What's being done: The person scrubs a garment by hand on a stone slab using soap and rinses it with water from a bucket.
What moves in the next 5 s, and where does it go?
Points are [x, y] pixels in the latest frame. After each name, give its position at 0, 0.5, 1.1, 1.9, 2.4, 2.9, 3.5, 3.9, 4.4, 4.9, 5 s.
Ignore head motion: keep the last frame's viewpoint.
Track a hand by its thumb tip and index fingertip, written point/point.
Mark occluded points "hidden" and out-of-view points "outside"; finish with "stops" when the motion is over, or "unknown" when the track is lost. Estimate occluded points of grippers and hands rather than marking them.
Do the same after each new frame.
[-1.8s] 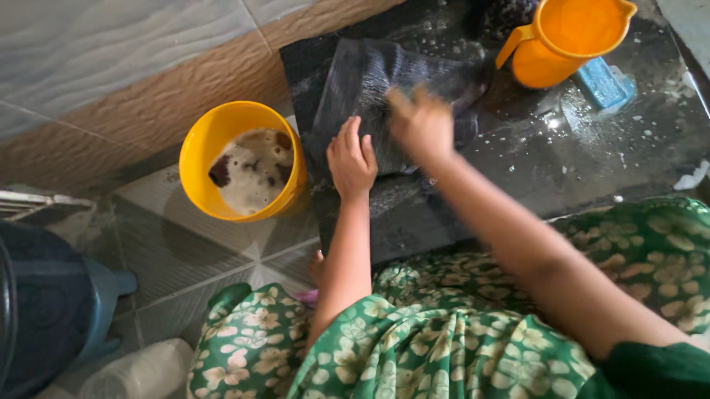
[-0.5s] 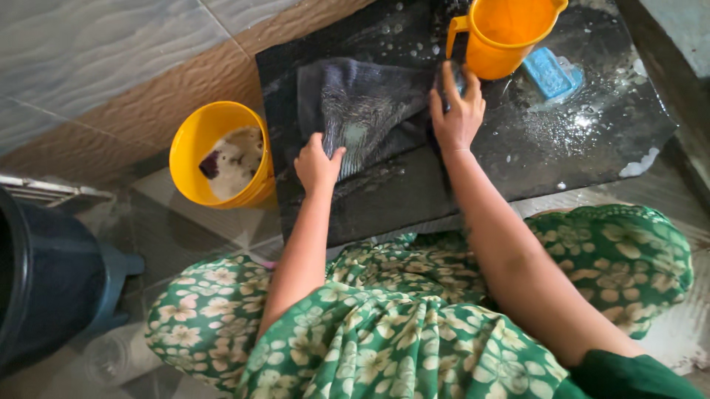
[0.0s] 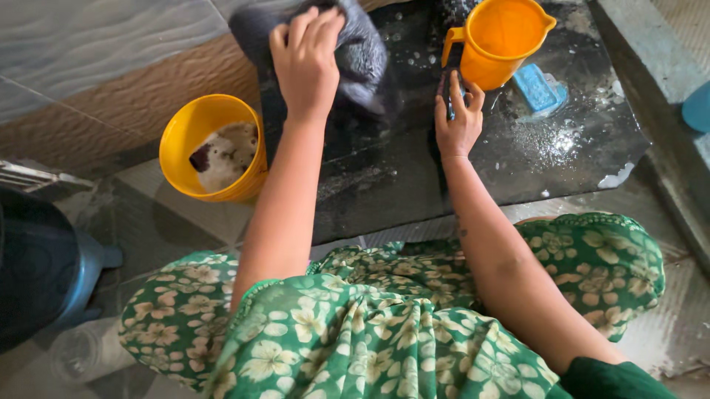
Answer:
dark grey wet garment: [338, 55] [364, 125] [353, 133] [347, 135] [346, 133] [358, 127] [357, 126] [365, 112] [353, 126] stops
oval blue scrub brush: [453, 95] [437, 111] [309, 119] [338, 98] [309, 117] [386, 83] [377, 75] [292, 126] [361, 70] [361, 82] [373, 85]
left hand: [331, 42]/[336, 23] [356, 173]/[351, 151] [326, 144]/[317, 130] [322, 141]/[316, 128] stops
right hand: [438, 98]/[454, 73] [440, 99]/[455, 75] [356, 130]/[343, 110] [375, 112]/[369, 85] [352, 128]/[348, 100] [396, 93]/[398, 64] [385, 97]/[380, 67] [337, 140]/[326, 115] [380, 83]/[382, 53] [385, 92]/[384, 62] [397, 91]/[397, 62]

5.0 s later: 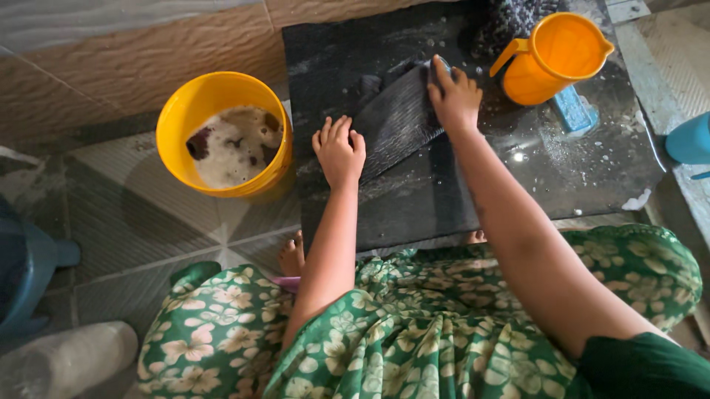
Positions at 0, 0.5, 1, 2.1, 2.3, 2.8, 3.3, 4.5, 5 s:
dark grey wet garment: [394, 122] [398, 115] [396, 106] [402, 54] [415, 55] [397, 113] [386, 126] [383, 89] [401, 120]
oval blue scrub brush: [442, 78] [517, 109] [526, 101] stops
left hand: [352, 131]/[349, 120] [358, 125]/[347, 108] [404, 146]/[389, 115] [362, 25]/[352, 59] [381, 56]/[365, 71] [396, 138]/[378, 109] [433, 129]/[422, 102] [421, 33]/[405, 52] [424, 129]/[419, 104]
right hand: [430, 89]/[436, 59] [488, 111]/[509, 89] [402, 131]/[398, 109] [362, 26]/[383, 39] [375, 52]/[384, 52] [391, 135]/[397, 102] [414, 118]/[417, 97] [403, 45]/[415, 57] [421, 113]/[425, 102]

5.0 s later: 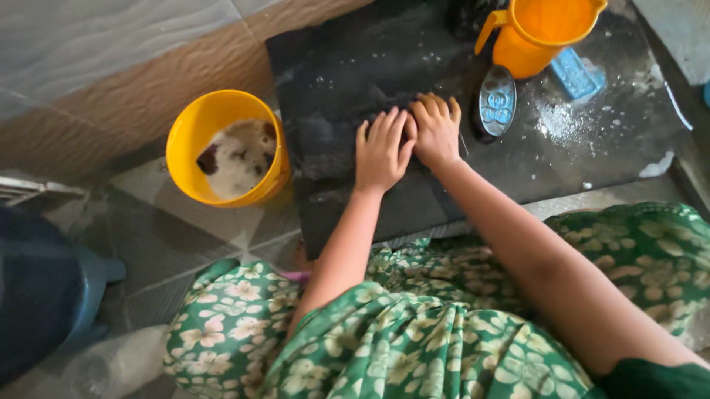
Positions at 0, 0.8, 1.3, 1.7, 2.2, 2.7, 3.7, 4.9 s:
dark grey wet garment: [383, 127] [395, 112] [396, 94] [399, 129] [376, 105] [382, 116] [337, 79] [374, 100]
left hand: [404, 137]/[395, 112] [329, 107]/[327, 117] [320, 82]/[318, 99] [357, 141]/[333, 122] [368, 124]/[351, 96] [383, 139]/[369, 105] [354, 92]/[337, 81] [368, 137]/[358, 108]
right hand: [405, 116]/[409, 103] [344, 105]/[358, 111] [335, 79]/[355, 86] [358, 163]/[353, 121] [395, 114]/[403, 85] [411, 128]/[414, 89] [339, 68]/[354, 66] [375, 109]/[401, 77]

